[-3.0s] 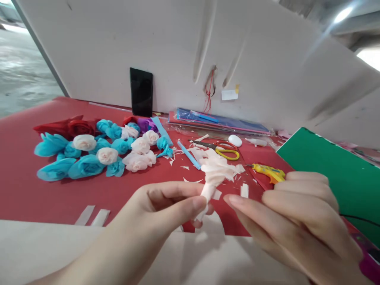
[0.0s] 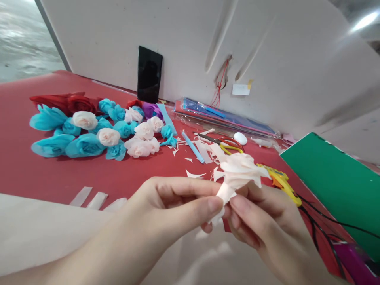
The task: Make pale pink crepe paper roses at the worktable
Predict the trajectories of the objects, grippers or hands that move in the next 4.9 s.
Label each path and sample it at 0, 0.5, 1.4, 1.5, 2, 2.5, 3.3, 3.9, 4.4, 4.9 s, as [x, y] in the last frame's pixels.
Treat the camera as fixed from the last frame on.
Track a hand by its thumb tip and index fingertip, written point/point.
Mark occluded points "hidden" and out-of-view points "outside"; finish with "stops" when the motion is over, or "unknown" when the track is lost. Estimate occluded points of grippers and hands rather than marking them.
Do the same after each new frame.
pale pink crepe paper rose: [237, 175] [238, 178] [236, 178] [236, 179] [236, 179] [235, 178] [234, 175] [233, 174] [234, 175] [244, 182]
left hand: [229, 197]/[239, 201] [231, 199]/[246, 207] [230, 202]/[238, 202] [232, 206]/[238, 204] [227, 205]/[237, 205] [225, 205]/[235, 200] [223, 196]/[226, 219] [220, 198]/[221, 214] [215, 197]/[220, 202] [211, 197]/[225, 199]
right hand: [224, 196]/[241, 237] [218, 200]/[236, 230] [225, 196]/[232, 236] [221, 197]/[230, 239] [223, 196]/[237, 236] [215, 203]/[229, 236] [222, 195]/[228, 222] [227, 203]/[240, 244] [220, 201]/[228, 242] [222, 213]/[219, 212]

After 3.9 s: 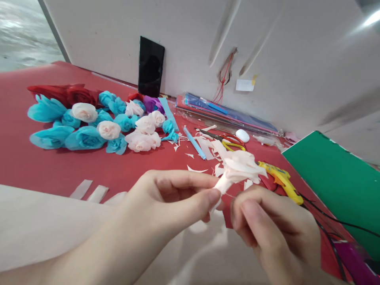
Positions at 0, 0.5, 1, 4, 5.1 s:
pale pink crepe paper rose: [239, 169] [240, 171] [249, 178] [236, 162] [236, 164]
left hand: [224, 194]/[226, 210] [220, 192]/[224, 198] [216, 192]/[230, 195] [214, 186]/[224, 187] [215, 189]/[228, 205]
right hand: [232, 199]/[245, 241] [225, 197]/[233, 239] [225, 209]/[222, 209] [236, 187]/[224, 186] [222, 186]/[222, 192]

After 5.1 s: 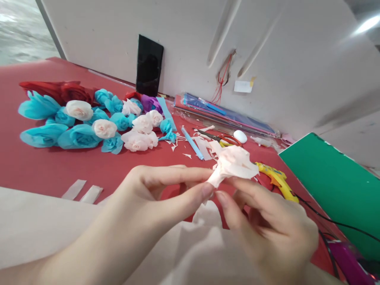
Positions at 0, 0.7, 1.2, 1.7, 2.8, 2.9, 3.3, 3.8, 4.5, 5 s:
pale pink crepe paper rose: [233, 164] [236, 172] [241, 183] [228, 164] [205, 151] [204, 151] [221, 161] [220, 171] [217, 196] [215, 206]
left hand: [212, 189]/[224, 205] [219, 193]/[238, 187] [220, 198]/[232, 200] [214, 182]/[212, 184] [205, 176]/[190, 203] [207, 173]/[194, 202] [204, 186]/[204, 211] [226, 197]/[223, 235] [224, 191]/[207, 218] [233, 200]/[210, 219]
right hand: [219, 186]/[218, 192] [230, 191]/[226, 193] unknown

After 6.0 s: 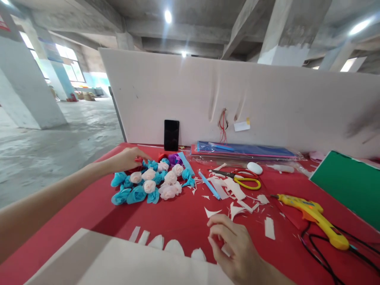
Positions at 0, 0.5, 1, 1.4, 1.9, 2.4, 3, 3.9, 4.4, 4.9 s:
right hand: [219, 235]/[212, 242] [218, 234]/[215, 240] [230, 245]/[225, 249] [232, 244]/[227, 250] [222, 233]/[222, 245] [229, 219]/[234, 237] [226, 211]/[240, 247] [219, 220]/[222, 242] [224, 220]/[224, 245] [220, 215]/[224, 245]

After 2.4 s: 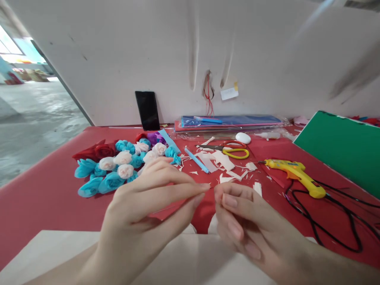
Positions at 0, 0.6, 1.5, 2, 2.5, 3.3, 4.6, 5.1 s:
left hand: [201, 194]/[212, 194] [192, 191]/[210, 201] [204, 195]/[207, 213] [195, 185]/[205, 211] [204, 190]/[207, 219] [190, 188]/[193, 212] [197, 196]/[202, 216] [195, 195]/[201, 212]
right hand: [216, 197]/[224, 217] [213, 187]/[231, 226] [205, 197]/[210, 221] [211, 197]/[212, 226] [206, 192]/[212, 225] [210, 194]/[206, 221] [213, 197]/[216, 231] [221, 205]/[241, 244]

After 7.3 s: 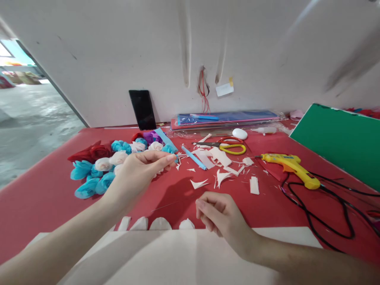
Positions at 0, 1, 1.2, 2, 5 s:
left hand: [176, 157]/[175, 166] [191, 187]/[201, 194] [197, 185]/[202, 196] [196, 184]/[200, 197] unknown
right hand: [193, 198]/[204, 221] [202, 200]/[202, 208] [201, 201]/[207, 214] [199, 209]/[200, 217] [223, 240]/[213, 243]

